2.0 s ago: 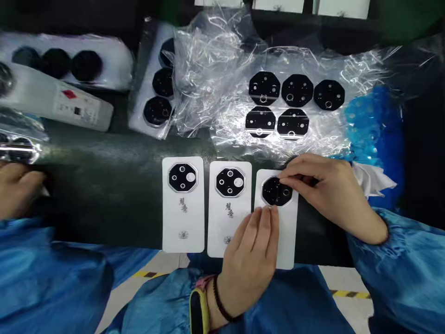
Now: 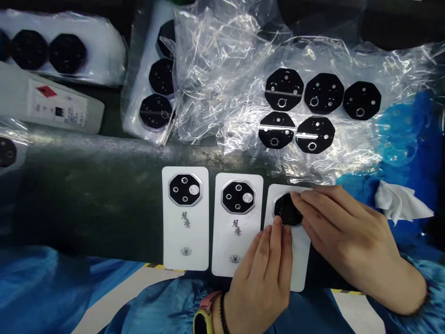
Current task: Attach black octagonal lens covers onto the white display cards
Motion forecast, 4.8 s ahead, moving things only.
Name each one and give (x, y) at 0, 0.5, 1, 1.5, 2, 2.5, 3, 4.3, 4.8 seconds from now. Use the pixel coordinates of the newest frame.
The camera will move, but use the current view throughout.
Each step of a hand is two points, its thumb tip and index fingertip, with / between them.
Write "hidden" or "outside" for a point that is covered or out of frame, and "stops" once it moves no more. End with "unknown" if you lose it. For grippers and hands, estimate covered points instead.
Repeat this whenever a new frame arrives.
white display card: (291, 238) (287, 235) (291, 256) (302, 292) (301, 295) (306, 291) (306, 295) (320, 242) (320, 242)
white display card: (236, 225) (236, 225) (236, 225) (236, 225) (236, 225) (236, 225) (236, 225) (237, 228) (259, 231)
black octagonal lens cover: (289, 209) (287, 204) (297, 234) (316, 279) (310, 285) (311, 280) (312, 275) (310, 209) (310, 209)
right hand: (304, 206)/(292, 201) (325, 198)/(305, 189) (349, 236)/(347, 247) unknown

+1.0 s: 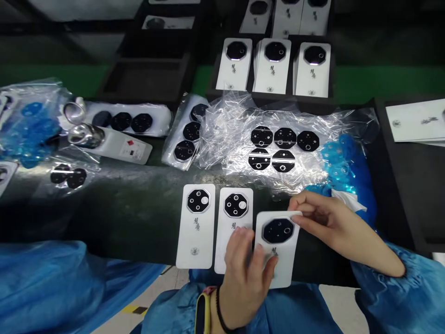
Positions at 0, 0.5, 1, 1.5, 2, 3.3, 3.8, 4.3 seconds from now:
white display card: (275, 249) (280, 269) (280, 273) (284, 270) (285, 275) (298, 239) stops
white display card: (234, 228) (234, 228) (234, 228) (234, 228) (234, 228) (235, 231) (253, 234) (251, 236)
black octagonal lens cover: (278, 230) (288, 256) (285, 262) (286, 259) (288, 257) (289, 214) stops
left hand: (262, 251)/(258, 241) (273, 275)/(291, 258) (275, 275)/(286, 268) (277, 265)/(293, 257) (276, 252)/(297, 262) (242, 257)/(258, 237) (261, 263)/(275, 244) (258, 265)/(271, 249)
right hand: (292, 212)/(290, 217) (301, 242)/(293, 256) (306, 250)/(293, 264) (290, 252)/(288, 259) (279, 247)/(295, 252) (306, 187)/(298, 179) (276, 166)/(285, 153) (275, 164)/(284, 154)

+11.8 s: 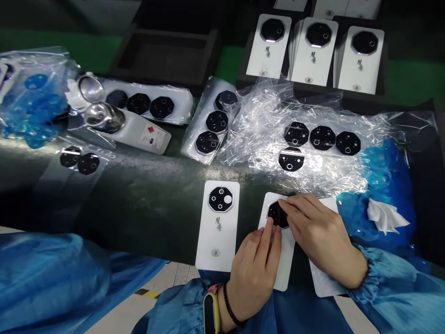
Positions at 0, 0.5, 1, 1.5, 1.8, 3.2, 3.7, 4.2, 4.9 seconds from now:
white display card: (276, 241) (277, 241) (277, 240) (277, 239) (278, 239) hidden outside outside outside
black octagonal lens cover: (280, 213) (280, 213) (280, 213) (280, 212) (280, 213) hidden outside hidden hidden
left hand: (268, 243)/(277, 229) (270, 242)/(277, 229) (270, 240)/(276, 228) (270, 240)/(276, 227) (270, 241)/(275, 228) outside outside/(310, 270) unknown
right hand: (291, 207)/(277, 201) (293, 203)/(278, 203) (293, 199)/(282, 201) (289, 201)/(283, 209) (292, 196)/(284, 200) unknown

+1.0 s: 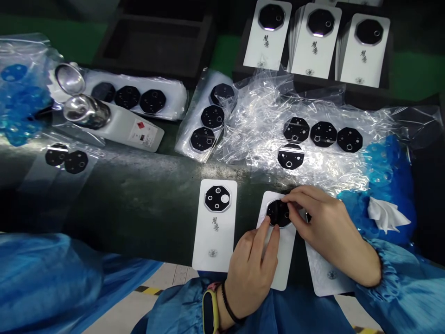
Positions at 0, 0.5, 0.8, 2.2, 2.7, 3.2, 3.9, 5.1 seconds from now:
white display card: (275, 240) (276, 240) (277, 240) hidden hidden hidden outside hidden
black octagonal lens cover: (279, 212) (279, 212) (279, 213) hidden outside hidden hidden hidden

